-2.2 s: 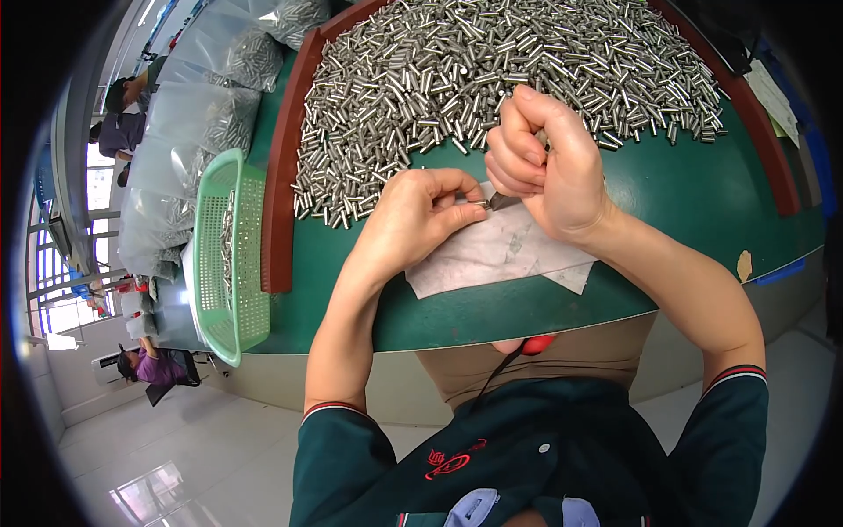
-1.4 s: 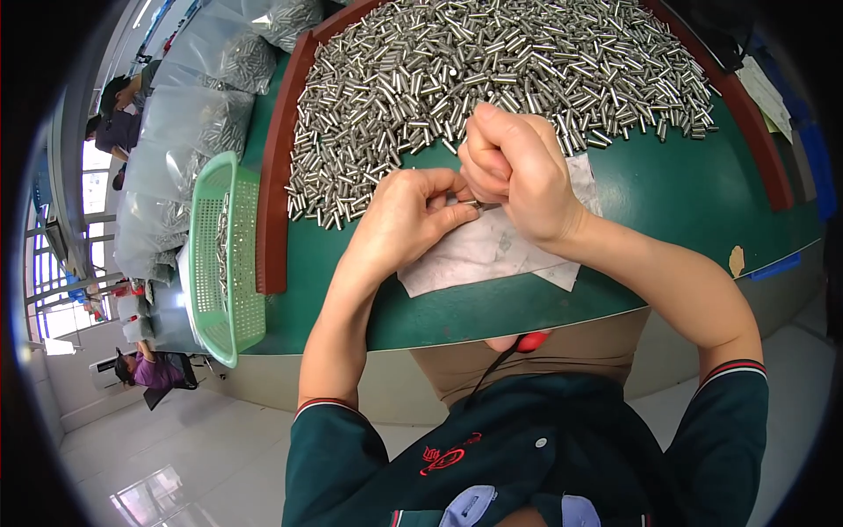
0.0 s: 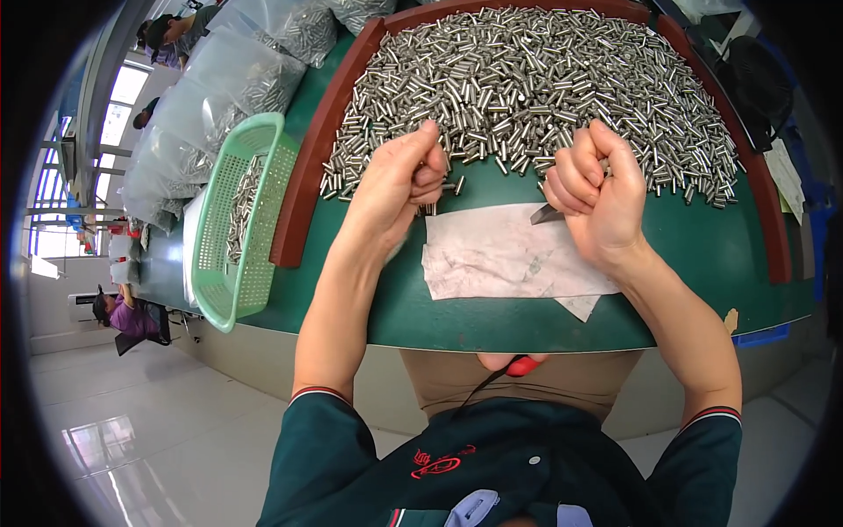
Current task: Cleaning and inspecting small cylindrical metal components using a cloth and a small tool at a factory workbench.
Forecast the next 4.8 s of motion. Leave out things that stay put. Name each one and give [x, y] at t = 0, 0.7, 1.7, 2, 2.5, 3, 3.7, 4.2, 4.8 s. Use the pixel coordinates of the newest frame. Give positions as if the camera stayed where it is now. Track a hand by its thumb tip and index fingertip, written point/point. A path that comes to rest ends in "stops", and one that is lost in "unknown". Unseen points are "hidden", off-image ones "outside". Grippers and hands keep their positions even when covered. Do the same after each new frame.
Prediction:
small dark metal blade tool: hidden [548, 215] [542, 224] [546, 220] [543, 221] [539, 222] [539, 225] [538, 227] [563, 205]
small steel pin: [449, 186] [474, 187] [511, 222] [492, 197] [454, 150] hidden hidden hidden hidden
left hand: [431, 131]/[440, 166] [462, 189]/[462, 181] [497, 229]/[490, 221] [496, 200]/[490, 203] [438, 138]/[456, 146] [469, 176]/[464, 170] unknown

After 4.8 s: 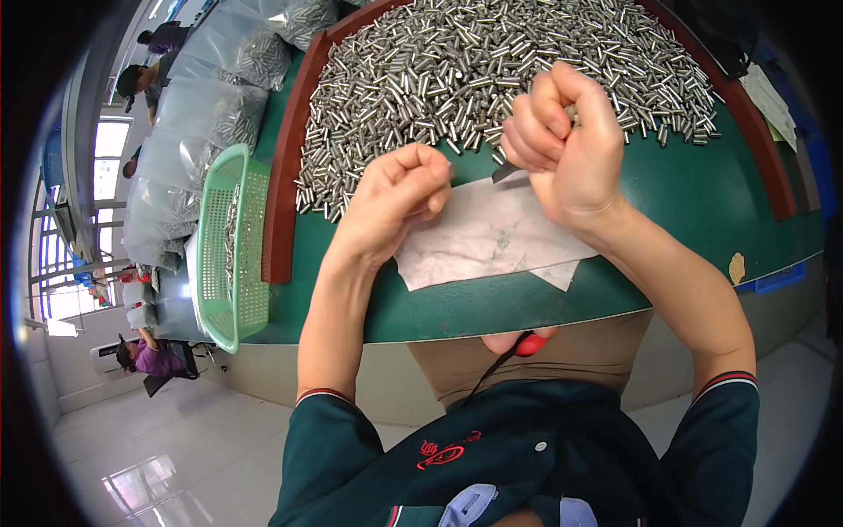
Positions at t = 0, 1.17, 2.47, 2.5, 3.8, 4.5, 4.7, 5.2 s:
small dark metal blade tool: [504, 171] [506, 177] [496, 191] stops
small steel pin: hidden [468, 173] [482, 198] [482, 198] [442, 157] hidden hidden hidden
left hand: [439, 170]/[441, 180] [462, 181]/[452, 176] [474, 206]/[462, 204] [474, 206]/[463, 204] [438, 160]/[445, 173] [310, 127]/[331, 135] [173, 192]/[179, 193] [343, 187]/[338, 178]
right hand: [549, 73]/[562, 131] [543, 79]/[558, 130] [522, 86]/[536, 146] [521, 88]/[534, 147] [516, 90]/[532, 147] [520, 90]/[537, 144] stops

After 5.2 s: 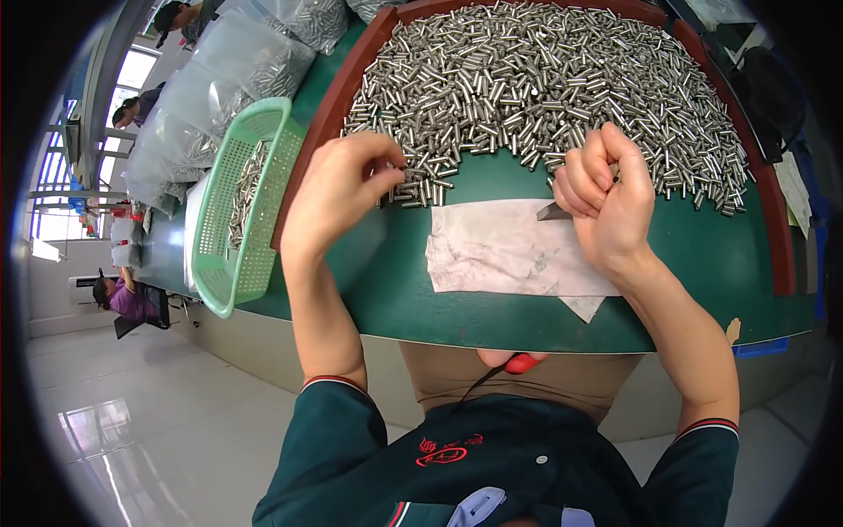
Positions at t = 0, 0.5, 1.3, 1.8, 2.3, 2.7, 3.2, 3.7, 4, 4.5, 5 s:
small dark metal blade tool: [551, 212] [550, 213] [556, 214] [562, 222] [560, 225] stops
pair of small steel pins: hidden [460, 190] [521, 228] [523, 225] [524, 222] [526, 222] [531, 213] [524, 180] [525, 184] [521, 216] [522, 217]
left hand: [387, 171]/[384, 160] [446, 193]/[451, 183] [510, 235]/[509, 222] [514, 233]/[506, 223] [512, 229]/[505, 221] [512, 231]/[509, 223] [513, 218]/[516, 208] [520, 188]/[521, 180] [520, 196]/[518, 186] [514, 227]/[507, 213] [516, 226]/[509, 214]

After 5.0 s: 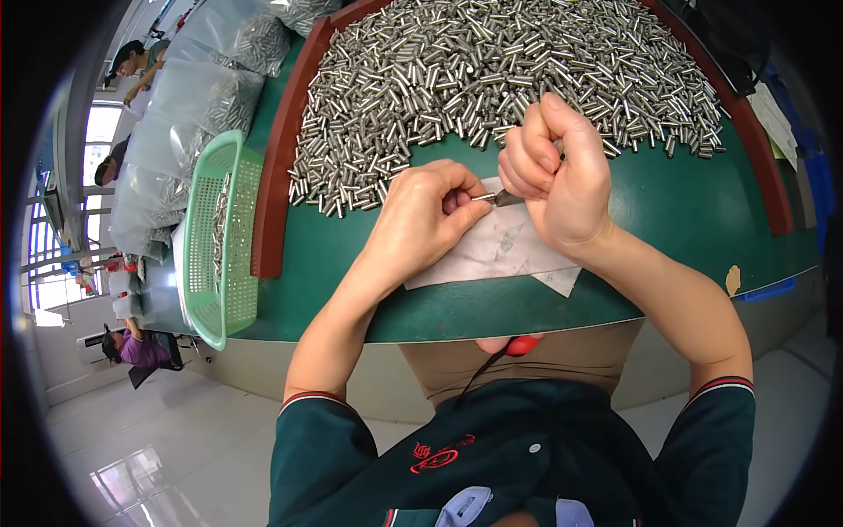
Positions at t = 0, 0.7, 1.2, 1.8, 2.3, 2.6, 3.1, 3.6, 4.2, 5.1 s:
pair of small steel pins: [483, 198] [484, 195] [480, 175] [457, 150] [423, 158] hidden hidden hidden hidden hidden
small steel pin: hidden hidden hidden hidden hidden hidden [454, 146] [471, 166] [445, 154] hidden
left hand: [478, 208]/[469, 197] [480, 206]/[469, 194] [477, 186]/[472, 183] [438, 144]/[473, 150] [405, 127]/[435, 148] [433, 133]/[416, 132] [448, 156]/[444, 148] [462, 172]/[465, 167] [434, 147]/[455, 142] [429, 162]/[434, 148]
right hand: [544, 98]/[554, 164] [508, 122]/[523, 175] [542, 96]/[558, 157] [545, 91]/[556, 151] [544, 90]/[556, 153] [542, 90]/[558, 149] stops

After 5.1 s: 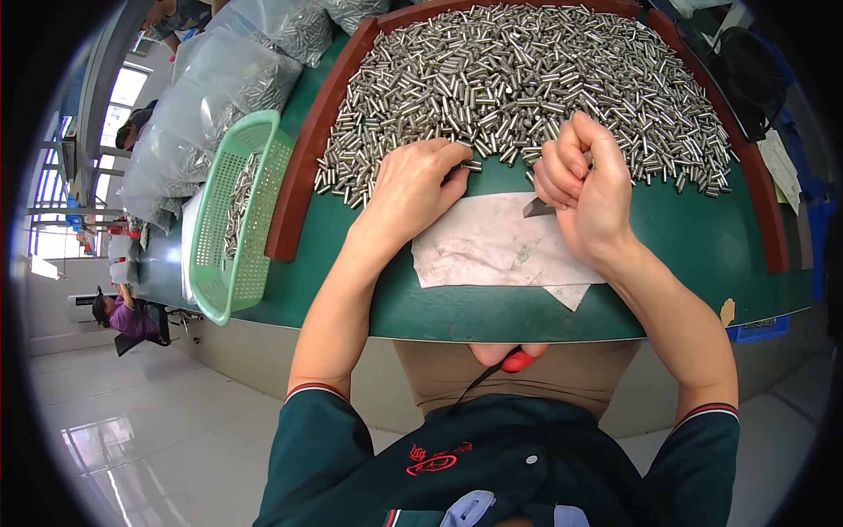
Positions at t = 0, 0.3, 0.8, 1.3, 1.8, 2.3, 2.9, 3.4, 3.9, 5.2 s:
pair of small steel pins: [470, 166] [473, 159] [486, 162] [481, 149] [466, 149] [476, 153] [473, 156] [454, 155] hidden hidden
small steel pin: hidden hidden hidden hidden hidden hidden hidden hidden [463, 147] [508, 210]
left hand: [457, 172]/[463, 159] [459, 166]/[459, 157] [481, 174]/[480, 164] [475, 158]/[477, 165] [455, 139]/[488, 156] [482, 160]/[496, 155] [470, 154]/[496, 165] [444, 136]/[466, 158] [456, 157]/[452, 145] [495, 216]/[486, 212]

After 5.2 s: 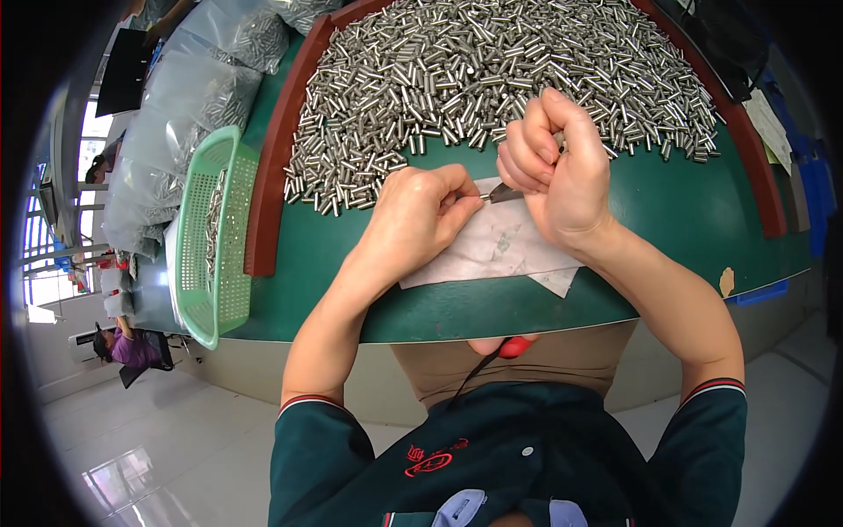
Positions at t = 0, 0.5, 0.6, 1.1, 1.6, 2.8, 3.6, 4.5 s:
small steel pin: [483, 196] [483, 197] [483, 197] [483, 194] [442, 154] hidden hidden hidden
small steel pin: hidden hidden hidden hidden hidden [457, 164] [481, 199] [479, 182]
left hand: [471, 204]/[461, 202] [472, 204]/[462, 201] [472, 204]/[463, 201] [470, 199]/[462, 197] [429, 145]/[452, 142] [447, 171]/[445, 167] [470, 206]/[462, 199] [463, 186]/[454, 192]
right hand: [541, 101]/[553, 155] [539, 100]/[553, 157] [536, 97]/[549, 159] [518, 88]/[530, 150] [531, 96]/[547, 145] [532, 94]/[548, 143] [541, 94]/[551, 158] [522, 95]/[533, 158]

